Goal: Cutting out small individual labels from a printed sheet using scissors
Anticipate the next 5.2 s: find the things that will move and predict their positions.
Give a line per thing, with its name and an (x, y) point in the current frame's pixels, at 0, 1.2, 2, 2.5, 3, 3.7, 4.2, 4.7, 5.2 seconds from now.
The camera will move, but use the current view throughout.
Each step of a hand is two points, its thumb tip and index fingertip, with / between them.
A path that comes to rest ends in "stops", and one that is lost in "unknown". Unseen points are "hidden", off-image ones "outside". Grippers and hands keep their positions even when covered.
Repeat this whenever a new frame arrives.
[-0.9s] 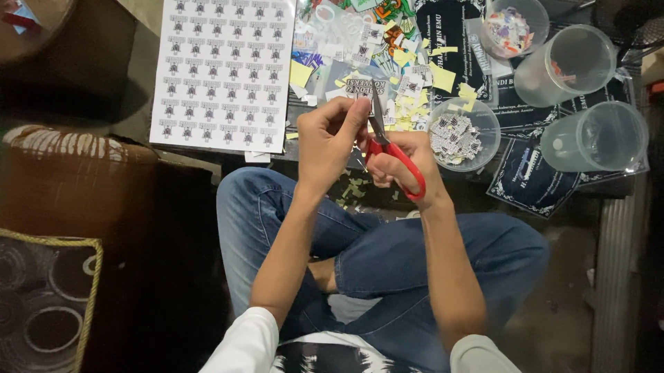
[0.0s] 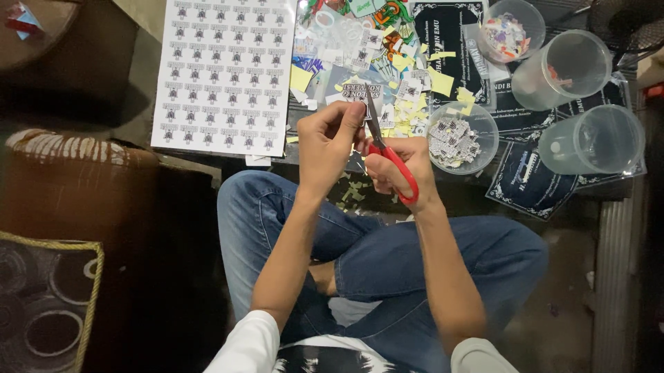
small black-and-white printed label: (361, 96) (352, 99) (355, 107) (356, 107) (357, 109) (369, 114) (369, 114) (362, 125) (366, 139)
left hand: (362, 103)/(371, 121) (357, 104)/(363, 126) (353, 111)/(356, 117) (354, 113)/(358, 116) (356, 115)/(359, 121) (365, 117)/(368, 123) (361, 112)/(365, 118) (351, 115)/(359, 118) (357, 127)/(363, 128)
right hand: (365, 155)/(378, 173) (350, 149)/(368, 174) (356, 153)/(368, 174) (356, 150)/(368, 172) (353, 150)/(365, 171) (356, 148)/(368, 171) (356, 148)/(366, 172) (362, 152)/(372, 157) (362, 167)/(366, 162)

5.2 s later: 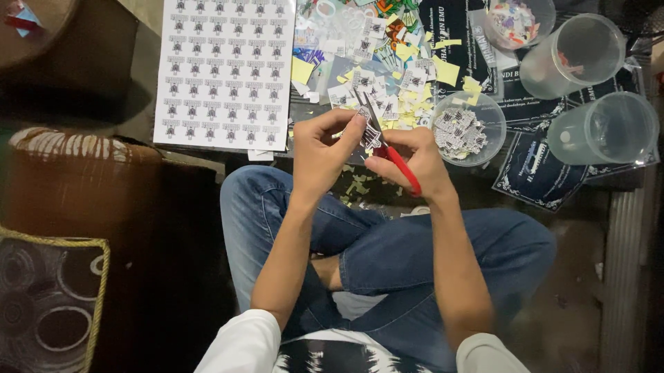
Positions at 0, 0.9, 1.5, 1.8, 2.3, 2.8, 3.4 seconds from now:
red-handled scissors: (385, 145) (381, 146) (378, 143) (375, 143) (373, 142) stops
small black-and-white printed label: (368, 132) (366, 133) (368, 124) (359, 127) (358, 125) (333, 117) (343, 120)
left hand: (360, 119)/(365, 120) (356, 118)/(362, 120) (359, 113)/(362, 114) (351, 110)/(355, 111) (353, 109)/(357, 110) (341, 107)/(347, 109) (349, 107)/(353, 110)
right hand: (365, 160)/(369, 156) (365, 158)/(376, 168) (360, 144)/(366, 164) (357, 148)/(374, 169) (355, 145)/(369, 168) (349, 149)/(362, 169) (352, 143)/(365, 169)

